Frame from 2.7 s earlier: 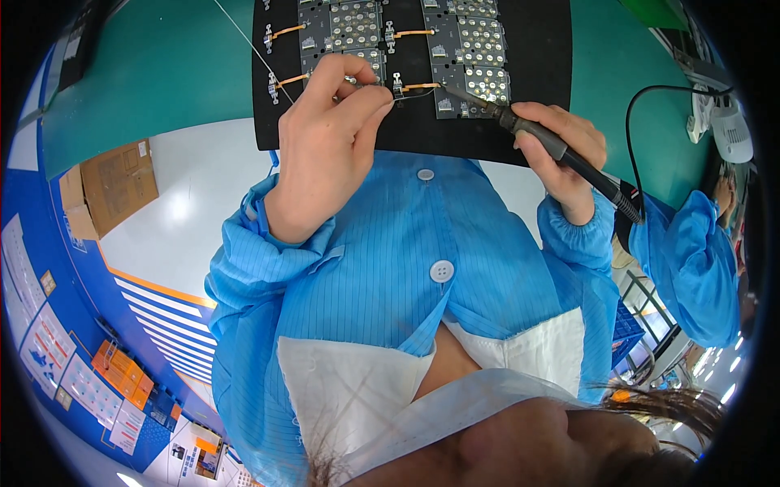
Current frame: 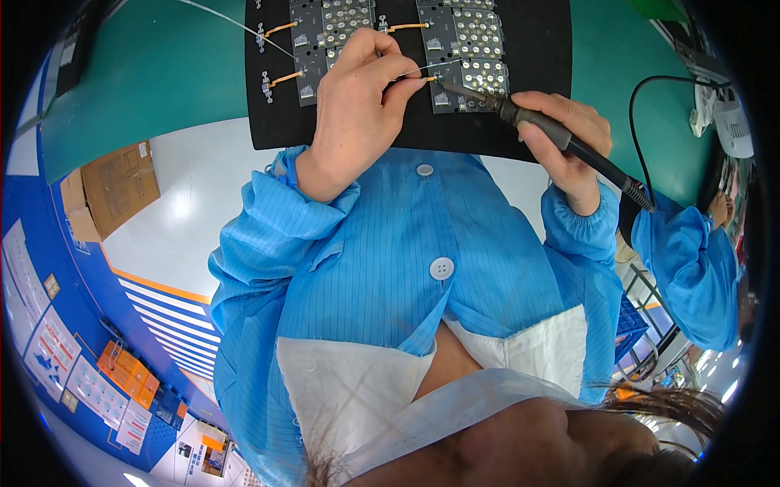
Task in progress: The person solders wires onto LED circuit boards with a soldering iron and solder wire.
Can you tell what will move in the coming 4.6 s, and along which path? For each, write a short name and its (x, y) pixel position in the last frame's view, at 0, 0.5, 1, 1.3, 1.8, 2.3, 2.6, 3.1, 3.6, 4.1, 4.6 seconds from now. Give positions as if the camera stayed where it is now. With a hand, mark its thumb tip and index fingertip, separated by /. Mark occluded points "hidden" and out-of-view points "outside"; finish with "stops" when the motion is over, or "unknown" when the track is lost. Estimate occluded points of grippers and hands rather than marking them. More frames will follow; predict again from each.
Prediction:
black soldering iron: (548, 128) (551, 131) (570, 127) (627, 98) (607, 17) (588, 97) (537, 99) (539, 94) (535, 86) (534, 101) (538, 102)
thin silver solder wire: hidden (398, 78) (401, 75) (303, 98) (241, 127) (260, 129) (227, 159) (149, 172) (73, 64) outside outside
black tray of circuit boards: (409, 43) (409, 43) (409, 43) (409, 43) (409, 43) (408, 36) (312, 51) (211, 65) hidden hidden hidden
right hand: (517, 127)/(517, 94) (518, 128)/(521, 98) (543, 122)/(545, 94) (614, 88)/(616, 63) outside (577, 74)/(583, 54) (521, 90)/(520, 66) (521, 82)/(523, 58) (522, 79)/(527, 59) (525, 92)/(529, 70) (528, 93)/(532, 74)

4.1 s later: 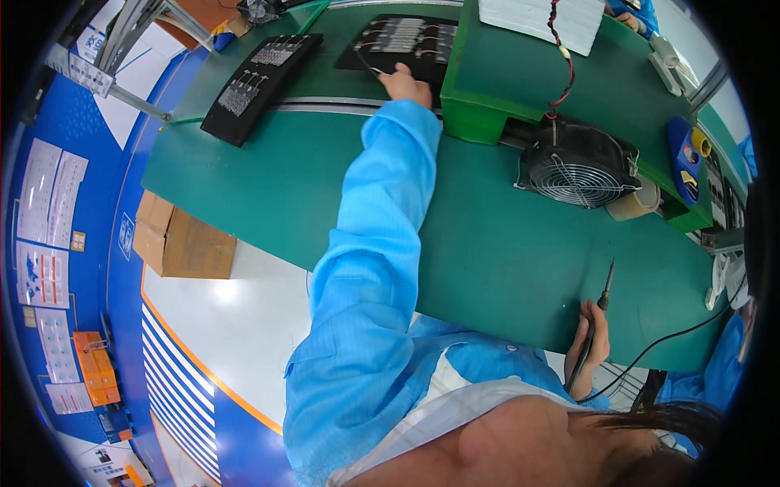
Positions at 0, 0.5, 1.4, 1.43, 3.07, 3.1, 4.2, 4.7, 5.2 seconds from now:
black soldering iron: (592, 326) (595, 327) (595, 329) (594, 329) (568, 322) (564, 322) (550, 316) (615, 329) (605, 330)
thin silver solder wire: (380, 73) (336, 81) hidden hidden (279, 130) (282, 127) (268, 225) (342, 226) (338, 295)
black tray of circuit boards: (408, 43) (433, 51) (433, 51) (433, 51) hidden hidden hidden hidden hidden
black tray of circuit boards: (258, 83) (258, 83) (256, 89) (256, 88) (405, 202) (406, 201) (417, 229) (489, 243) (489, 250)
left hand: (386, 60)/(385, 59) (346, 81)/(354, 84) (226, 136)/(227, 135) (229, 136)/(229, 133) (293, 135)/(298, 134) (295, 134)/(300, 133) (289, 235)/(300, 241) (363, 240)/(373, 246) (429, 278)/(442, 284)
right hand: (588, 319)/(594, 303) (589, 320)/(595, 305) (589, 326)/(597, 308) (589, 326)/(597, 308) (554, 314)/(565, 297) (550, 313)/(561, 297) (532, 304)/(544, 287) (593, 322)/(610, 307) (568, 338)/(587, 309)

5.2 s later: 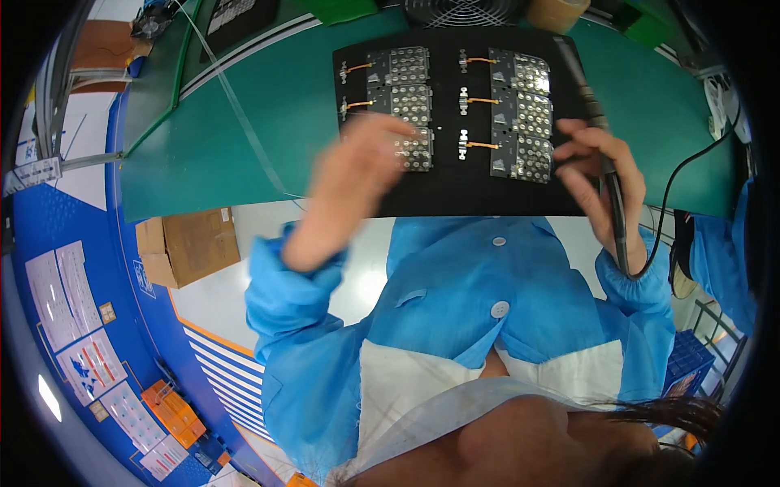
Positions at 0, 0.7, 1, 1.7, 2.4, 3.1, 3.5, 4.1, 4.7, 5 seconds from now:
black soldering iron: (606, 152) (500, 105) (476, 80) (460, 95) (449, 98) (437, 105) stops
thin silver solder wire: (299, 197) (356, 130) (319, 104) (340, 107) (341, 107) (339, 101) (356, 94) stops
black tray of circuit boards: (461, 119) (476, 153) stops
left hand: (379, 143)/(402, 149) (357, 142)/(362, 133) (314, 110)/(311, 104) (331, 112)/(329, 105) (330, 111)/(328, 105) (335, 108)/(332, 101) (363, 102)/(359, 92) stops
right hand: (568, 172)/(574, 132) (473, 127)/(453, 101) (448, 104)/(435, 63) (441, 102)/(429, 79) (431, 107)/(420, 84) (421, 115)/(411, 92) stops

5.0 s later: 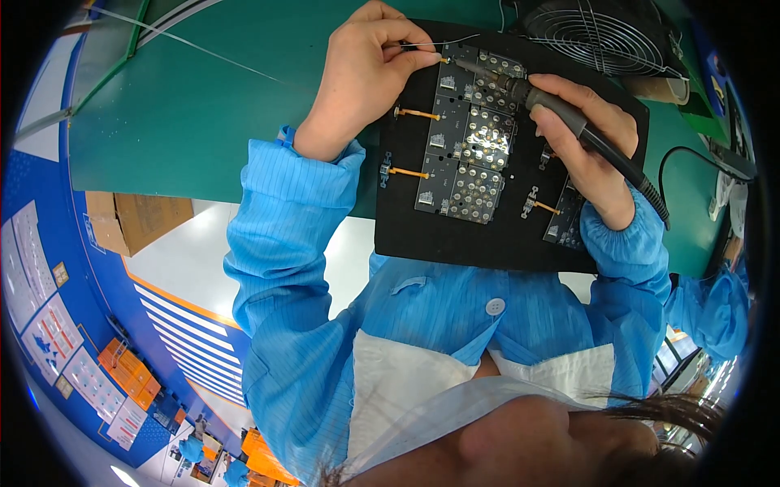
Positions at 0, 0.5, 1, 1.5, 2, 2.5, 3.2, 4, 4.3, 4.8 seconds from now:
black soldering iron: (568, 116) (566, 115) (565, 116) (573, 113) (573, 111) (594, 121) (703, 167) (591, 129) stops
thin silver solder wire: (427, 45) (424, 45) (424, 44) (429, 42) (431, 41) (441, 39) (406, 46) (421, 60) (426, 58) (440, 42)
left hand: (427, 58)/(426, 48) (425, 58)/(424, 48) (425, 58)/(424, 48) (432, 55)/(427, 45) (434, 55)/(429, 45) (446, 52)/(441, 42) (392, 48)/(387, 42) (407, 59)/(409, 52) (414, 59)/(416, 50) (437, 50)/(436, 39)
right hand: (537, 113)/(533, 80) (534, 114)/(531, 80) (533, 114)/(531, 82) (543, 113)/(540, 79) (541, 113)/(539, 79) (568, 122)/(566, 88) (698, 156)/(709, 142) (557, 125)/(555, 86) stops

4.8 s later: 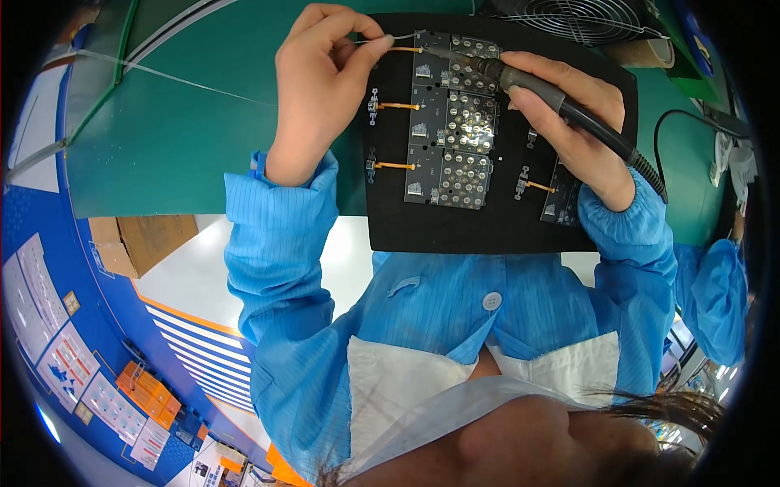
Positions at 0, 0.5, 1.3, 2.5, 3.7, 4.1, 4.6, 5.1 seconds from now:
black soldering iron: (551, 96) (548, 97) (551, 97) (550, 161) (556, 160) (558, 159) (561, 159) (564, 162)
thin silver solder wire: (386, 39) (395, 36) (396, 36) (378, 111) (407, 89) (410, 88) hidden hidden
left hand: (385, 47)/(382, 37) (396, 48)/(394, 38) (399, 48)/(396, 40) (369, 115)/(361, 110) (413, 105)/(407, 88) (414, 104)/(408, 90) unknown
right hand: (514, 98)/(507, 59) (512, 99)/(505, 61) (515, 99)/(507, 61) (515, 162)/(509, 122) (528, 164)/(523, 124) (529, 163)/(524, 123) (531, 163)/(527, 124) (537, 169)/(531, 126)

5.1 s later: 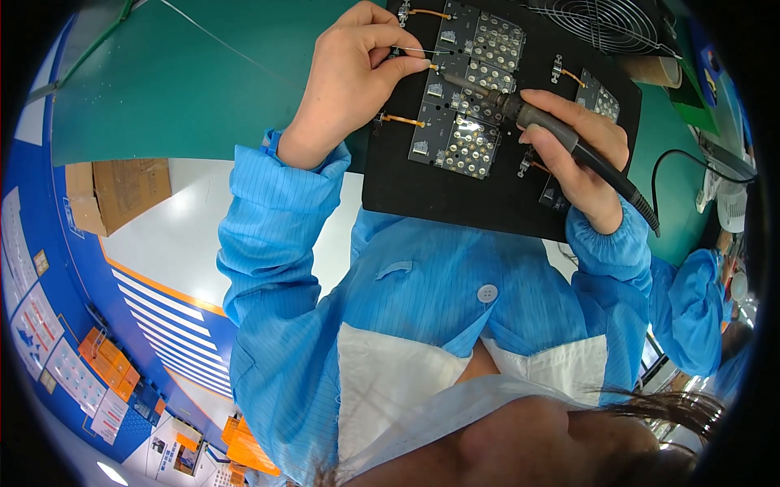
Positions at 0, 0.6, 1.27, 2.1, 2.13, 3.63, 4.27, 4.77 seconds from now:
black soldering iron: (557, 130) (675, 190) (612, 160) (546, 138) (546, 138) (546, 136) stops
thin silver solder wire: hidden (367, 42) (387, 61) (402, 60) (402, 60) hidden (418, 51) (418, 51)
right hand: (530, 133)/(528, 93) (673, 192)/(677, 166) (590, 159)/(609, 128) (516, 132)/(518, 94) (516, 134)/(518, 97) (516, 135)/(520, 99) stops

